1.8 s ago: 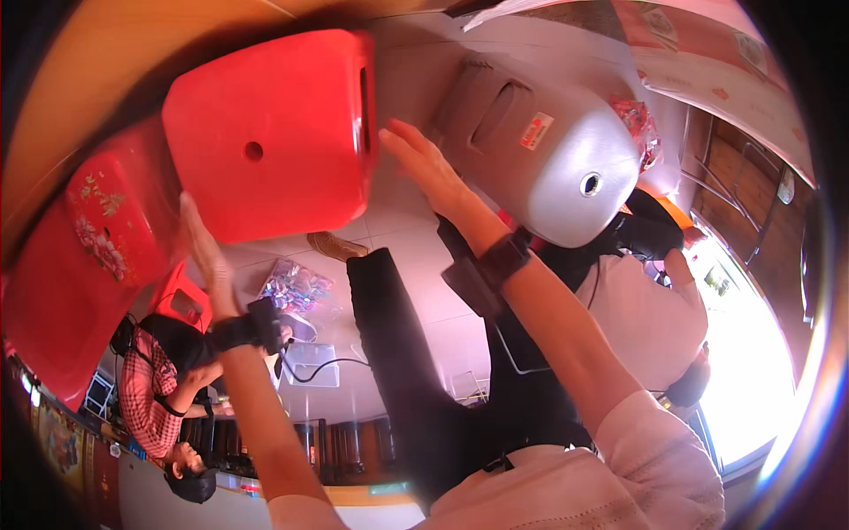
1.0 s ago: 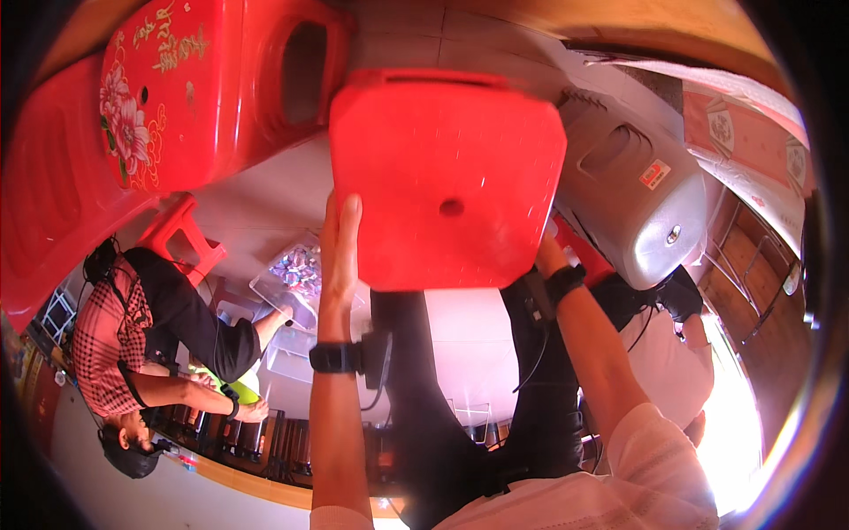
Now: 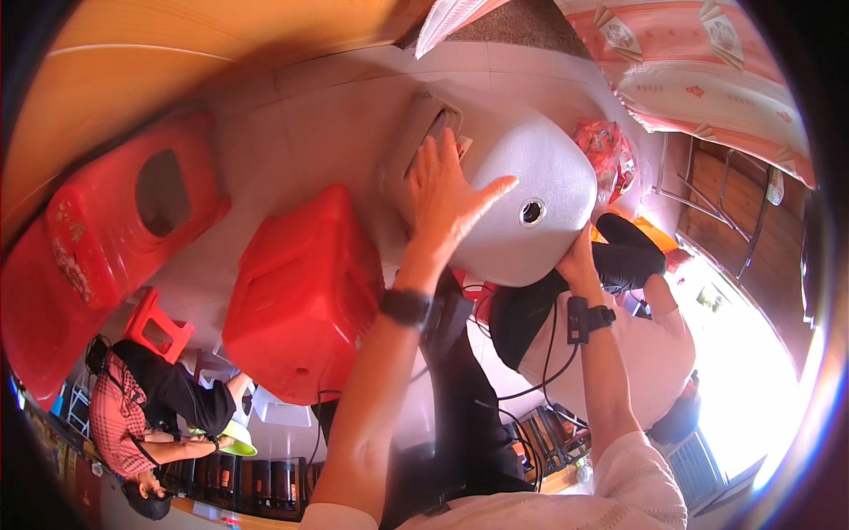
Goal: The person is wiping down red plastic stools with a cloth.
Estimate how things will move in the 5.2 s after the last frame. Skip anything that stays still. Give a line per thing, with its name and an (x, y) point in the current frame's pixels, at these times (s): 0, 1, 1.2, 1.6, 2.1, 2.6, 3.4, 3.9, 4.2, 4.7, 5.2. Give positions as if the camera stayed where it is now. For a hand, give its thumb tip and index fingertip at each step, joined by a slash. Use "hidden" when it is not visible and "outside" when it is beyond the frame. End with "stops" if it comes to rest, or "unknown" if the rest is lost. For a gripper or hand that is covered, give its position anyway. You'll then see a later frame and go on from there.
red plastic stool: (299, 307) (299, 307) (299, 307) (299, 307) (304, 323) (298, 314) (257, 334) (273, 453) outside outside (512, 529)
stack of red plastic stools: (312, 219) (312, 219) (312, 219) (312, 219) (319, 211) (316, 216) (308, 227) (336, 271) (383, 347) (439, 416) (474, 452)
grey plastic stool: (504, 185) (408, 120) (375, 109) (366, 146) stops
left hand: (507, 179)/(440, 132) (299, 92)/(286, 87) (241, 105)/(249, 102) (173, 254)/(183, 237) (221, 320)/(242, 304) (200, 343)/(224, 327) (181, 368)/(187, 359) (161, 468)/(165, 439) outside outside (564, 528)/(555, 512)
right hand: (585, 210)/(556, 201) (514, 90)/(483, 88) (473, 60)/(442, 68) (458, 148)/(444, 143) (340, 306)/(349, 295) (346, 214)/(352, 212) (328, 240)/(332, 231) (404, 375)/(386, 352) (432, 484)/(455, 468) (483, 509)/(468, 493) (499, 515)/(483, 506)

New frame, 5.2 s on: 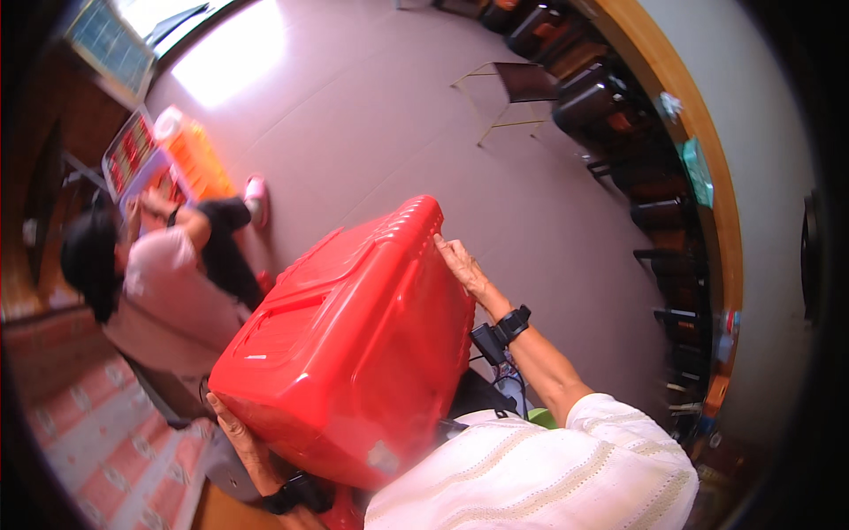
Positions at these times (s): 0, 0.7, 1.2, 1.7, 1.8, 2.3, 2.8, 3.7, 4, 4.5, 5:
red plastic stool: (348, 360) (484, 18) outside outside outside outside outside (435, 9) (440, 7) outside outside
stack of red plastic stools: (395, 236) (517, 9) outside outside outside outside outside outside outside (486, 3) (488, 8)
left hand: (208, 403)/(227, 378) outside/(354, 8) outside outside outside outside outside outside/(418, 1) outside outside (475, 3)/(461, 9)
right hand: (438, 237)/(443, 251) (531, 35)/(527, 54) outside outside outside outside outside (425, 7)/(424, 16) outside/(428, 6) outside outside

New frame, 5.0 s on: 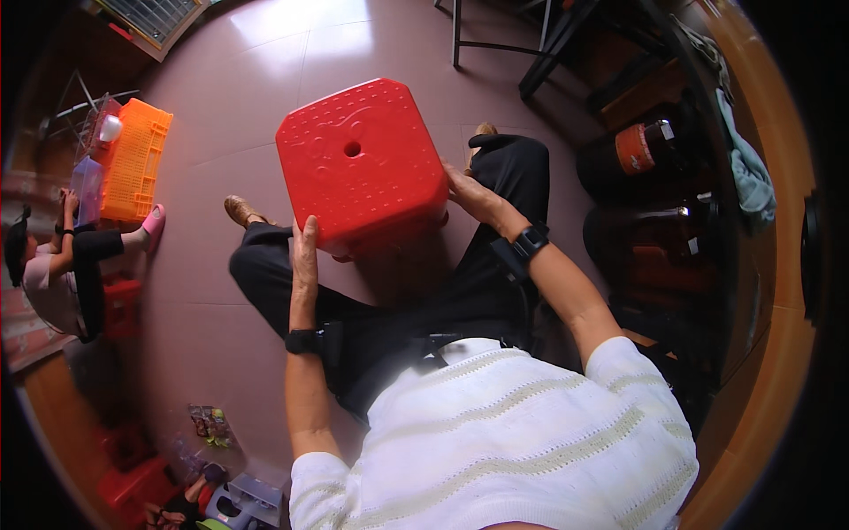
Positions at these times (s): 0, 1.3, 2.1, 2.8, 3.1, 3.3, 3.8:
light blue cloth: (749, 172) (749, 172) (749, 172) (740, 165) (736, 128) (724, 109) (473, 137)
left hand: (310, 220)/(305, 208) (278, 259)/(259, 281) (329, 347)/(314, 351) (139, 345)/(153, 310) (137, 349)/(148, 315) (128, 380)/(131, 343) (110, 441)/(91, 398)
right hand: (446, 156)/(428, 159) (473, 155)/(504, 156) (491, 243)/(491, 240) (720, 155)/(743, 150) (710, 123)/(739, 122) (698, 102)/(721, 105) (446, 87)/(444, 73)

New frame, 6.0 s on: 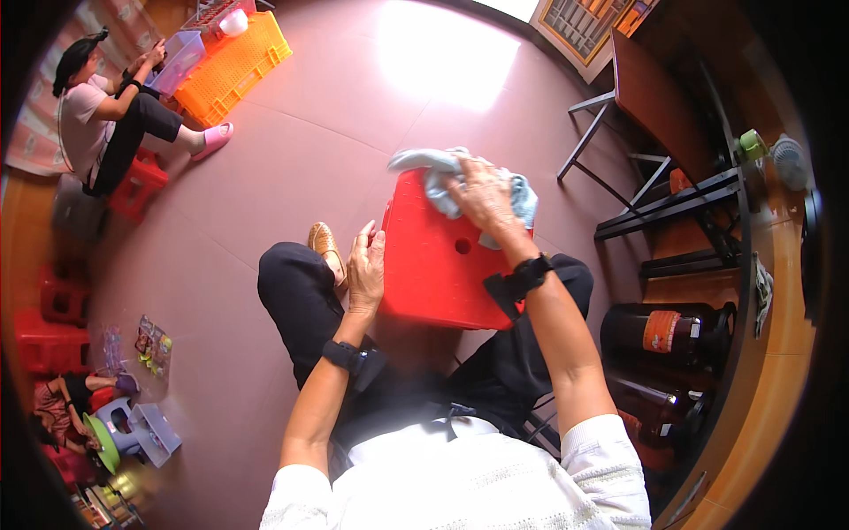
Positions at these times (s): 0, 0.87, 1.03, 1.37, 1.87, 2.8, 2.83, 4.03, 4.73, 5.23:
red plastic stool: (444, 254) (444, 254) (444, 254) (444, 254) (444, 254) (451, 249) (450, 247) (528, 204) (514, 197) (463, 168)
light blue cloth: (471, 188) (470, 272) (408, 242) (408, 177) (519, 211) (540, 284) (538, 282) (679, 282) (645, 292) (600, 215)
left hand: (377, 233)/(372, 225) (364, 238)/(373, 231) (368, 247)/(368, 232) (362, 247)/(370, 241) (374, 239)/(379, 232) (392, 242)/(394, 247) (391, 242)/(393, 247) (535, 386)/(513, 375) (501, 302)/(458, 332) (332, 248)/(363, 261)
right hand: (447, 184)/(456, 159) (445, 304)/(442, 270) (378, 288)/(363, 259) (377, 191)/(379, 173) (518, 217)/(525, 210) (550, 282)/(536, 274) (548, 282)/(534, 274) (699, 300)/(674, 264) (621, 347)/(650, 322) (624, 246)/(611, 225)

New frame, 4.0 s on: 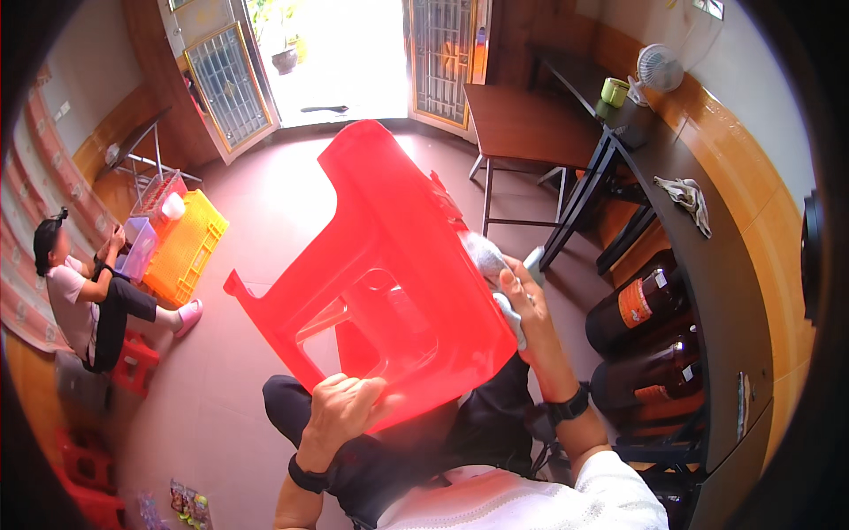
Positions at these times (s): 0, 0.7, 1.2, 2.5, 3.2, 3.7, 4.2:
red plastic stool: (387, 285) (375, 269) (340, 274) (369, 275) (363, 311) (373, 316) (376, 290)
light blue cloth: (496, 272) (468, 295) (441, 262) (452, 302) (484, 225) (407, 263) (498, 293)
left hand: (403, 396)/(378, 391) (315, 347)/(317, 372) (257, 353)/(283, 358) (299, 379)/(309, 352) (291, 396)/(298, 358) (329, 383)/(332, 336) (290, 360)/(303, 330)
right hand: (508, 274)/(486, 262) (463, 345)/(455, 317) (464, 272)/(454, 263) (372, 355)/(374, 335) (495, 222)/(503, 198) (376, 340)/(347, 323) (505, 272)/(508, 231)

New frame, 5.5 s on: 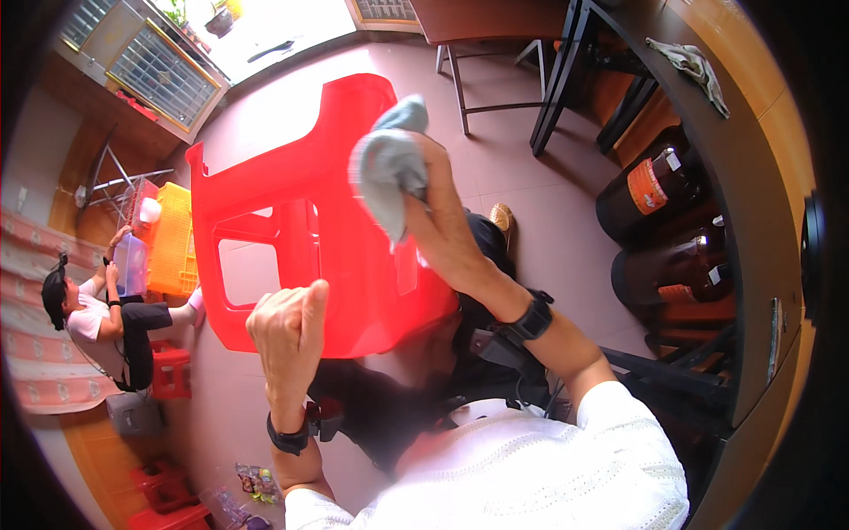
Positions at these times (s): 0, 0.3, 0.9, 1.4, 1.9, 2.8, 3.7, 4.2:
red plastic stool: (318, 232) (305, 238) (289, 277) (282, 286) (287, 267) (303, 255) (296, 269) (328, 268)
light blue cloth: (390, 166) (417, 190) (364, 195) (318, 200) (301, 300) (347, 216) (380, 202) (396, 206)
left hand: (325, 283)/(302, 321) (335, 325)/(293, 345) (257, 337)/(254, 342) (248, 341)/(245, 345) (259, 331)/(249, 332) (273, 323)/(260, 323) (264, 331)/(256, 326) (392, 375)/(384, 360)
right hand: (409, 192)/(409, 148) (415, 193)/(418, 171) (400, 318)/(382, 297) (279, 217)/(283, 211) (324, 328)/(317, 326) (365, 224)/(355, 212) (395, 222)/(381, 209) (403, 228)/(384, 216)

